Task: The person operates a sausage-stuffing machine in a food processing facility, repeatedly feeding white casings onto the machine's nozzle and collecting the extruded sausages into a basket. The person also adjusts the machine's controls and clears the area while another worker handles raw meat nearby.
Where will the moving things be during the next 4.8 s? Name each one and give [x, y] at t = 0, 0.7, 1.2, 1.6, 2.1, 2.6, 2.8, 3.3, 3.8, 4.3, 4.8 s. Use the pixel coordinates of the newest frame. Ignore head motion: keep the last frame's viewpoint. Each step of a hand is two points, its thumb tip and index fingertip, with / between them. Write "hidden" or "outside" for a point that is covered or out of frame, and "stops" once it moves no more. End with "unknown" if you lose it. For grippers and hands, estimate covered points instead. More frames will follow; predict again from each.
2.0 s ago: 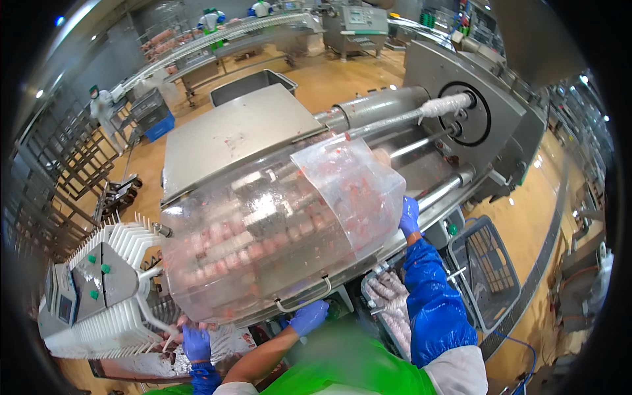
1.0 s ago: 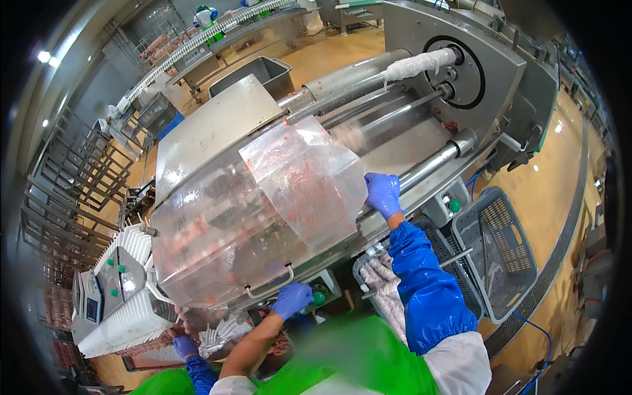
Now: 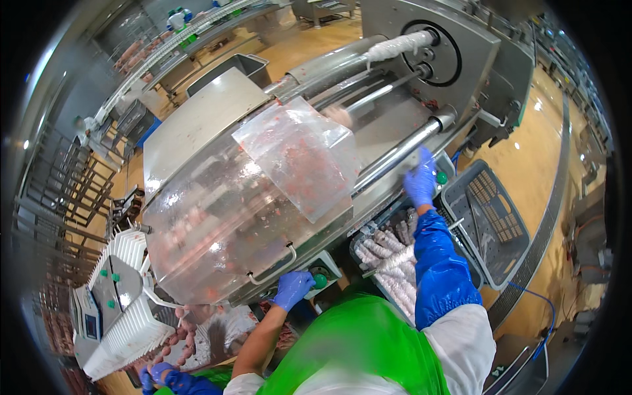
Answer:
right hand: [410, 168]/[419, 151] [432, 182]/[448, 175] [435, 182]/[450, 175] [434, 182]/[452, 176] [433, 184]/[454, 175] [432, 185]/[453, 173] [434, 187]/[454, 174] [429, 189]/[452, 174] [428, 191]/[449, 174] [425, 190]/[445, 175] [404, 129]/[402, 124]

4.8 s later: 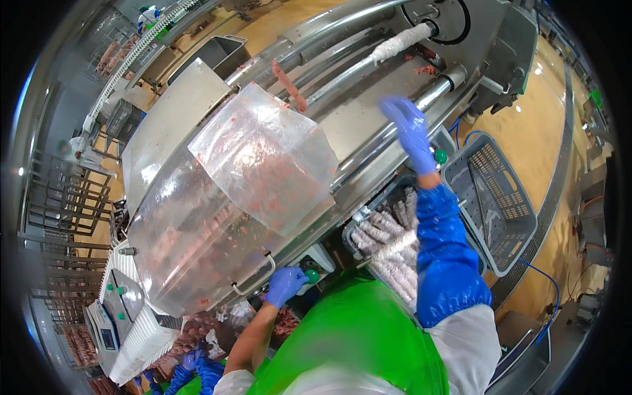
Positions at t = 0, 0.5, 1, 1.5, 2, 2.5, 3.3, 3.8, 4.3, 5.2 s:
white shirred sausage casing: [397, 245] [397, 245] [397, 245] [397, 245] [397, 245] [397, 229] [239, 217] [202, 165] [215, 140] [301, 41]
thin casing carrier rod: [365, 262] [365, 262] [365, 262] [365, 262] [365, 262] [404, 221] [289, 133] [180, 219] [194, 182] [214, 179]
pink sausage meat scrap: [289, 87] [304, 100] [328, 120] [350, 139] [338, 274] hidden hidden hidden hidden hidden
left hand: [307, 279]/[302, 278] [309, 283]/[302, 279] [309, 284]/[305, 282] [333, 266]/[337, 264] [340, 258]/[347, 267] [294, 334]/[299, 337] [232, 266]/[216, 253] [174, 249]/[161, 251] [175, 213]/[164, 220] [177, 215]/[166, 222]
right hand: [387, 107]/[385, 99] [298, 76]/[287, 66] [345, 145]/[348, 136] [355, 141]/[351, 134] [428, 199]/[430, 200] [415, 196]/[411, 200] [303, 106]/[269, 68] [227, 125]/[220, 116] [243, 118]/[218, 114] [197, 191]/[177, 178]

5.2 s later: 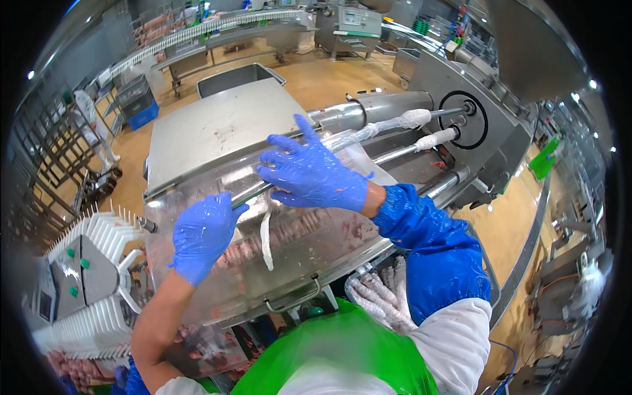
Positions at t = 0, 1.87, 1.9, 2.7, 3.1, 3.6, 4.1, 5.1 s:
white shirred sausage casing: [407, 120] [440, 122] [433, 118] [398, 159] stops
thin casing carrier rod: [251, 193] [446, 269] [446, 269] hidden hidden hidden hidden hidden
left hand: [245, 208]/[226, 209] [357, 135]/[351, 123] [351, 136]/[344, 127] [331, 330]/[327, 328] [307, 321]/[300, 317] [307, 322]/[298, 318] [311, 322]/[300, 320] [312, 319]/[304, 315]
right hand: [276, 194]/[265, 172] [449, 269]/[439, 267] [452, 267]/[439, 262] [439, 211]/[439, 213] [437, 222]/[445, 215] [435, 224]/[440, 216] [437, 226]/[443, 217] [436, 217]/[444, 210]

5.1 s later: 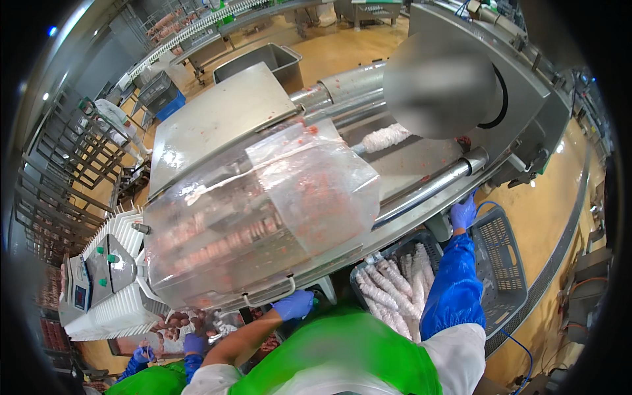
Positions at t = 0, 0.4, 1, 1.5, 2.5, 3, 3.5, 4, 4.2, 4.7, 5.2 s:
right hand: [459, 200]/[468, 191] [368, 203]/[372, 189] [368, 182]/[367, 177] [376, 156]/[370, 156] [402, 146]/[396, 143] [381, 180]/[381, 177] [395, 197]/[398, 192] [374, 195]/[382, 190] [368, 193]/[374, 186] [365, 195]/[372, 191] [356, 179]/[354, 178]

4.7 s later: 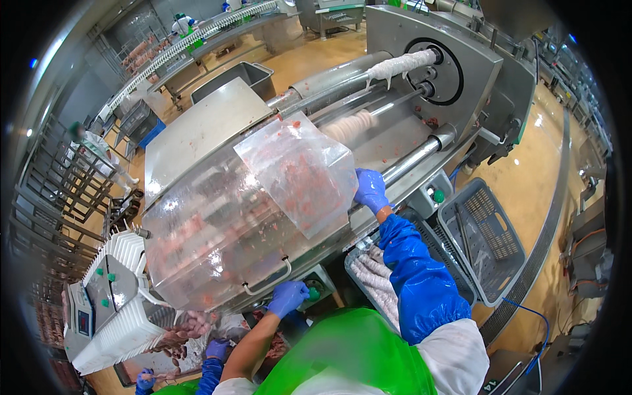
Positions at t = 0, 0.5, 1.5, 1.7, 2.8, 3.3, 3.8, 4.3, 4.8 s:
white sausage casing on a rod: hidden hidden hidden hidden [391, 284] [398, 281] [388, 276] [423, 292] [421, 300]
left hand: [307, 297]/[305, 292] [306, 298]/[303, 295] [307, 299]/[304, 294] [306, 297]/[305, 293] [309, 296]/[308, 293] [308, 293]/[306, 290] [305, 291]/[302, 287] [369, 276]/[375, 260] [374, 284]/[380, 277]
right hand: [344, 182]/[350, 178] [334, 170]/[332, 170] [348, 150]/[344, 145] [354, 141]/[349, 142] [397, 195]/[399, 177] [430, 312]/[437, 303] [405, 298]/[414, 289] [451, 304]/[459, 289] [443, 289]/[445, 280]

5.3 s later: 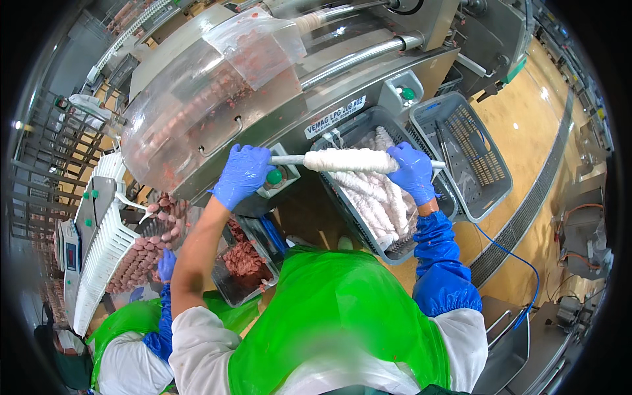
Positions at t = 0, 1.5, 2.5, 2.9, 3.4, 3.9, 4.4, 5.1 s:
white sausage casing on a rod: [351, 161] [345, 160] [369, 116] [356, 144] [340, 178] [333, 202] [361, 192] [347, 213]
left hand: [281, 169]/[279, 160] [279, 176]/[264, 171] [299, 169]/[285, 172] [301, 198]/[286, 202] [314, 189]/[317, 193] [317, 211]/[314, 216] [342, 205]/[347, 216] [327, 218]/[329, 224]
right hand: [386, 163]/[388, 153] [410, 215]/[399, 220] [526, 29]/[523, 29] [398, 156]/[387, 151] [372, 146]/[364, 142] [402, 167]/[388, 167] [408, 160]/[399, 159] [394, 191]/[385, 189]

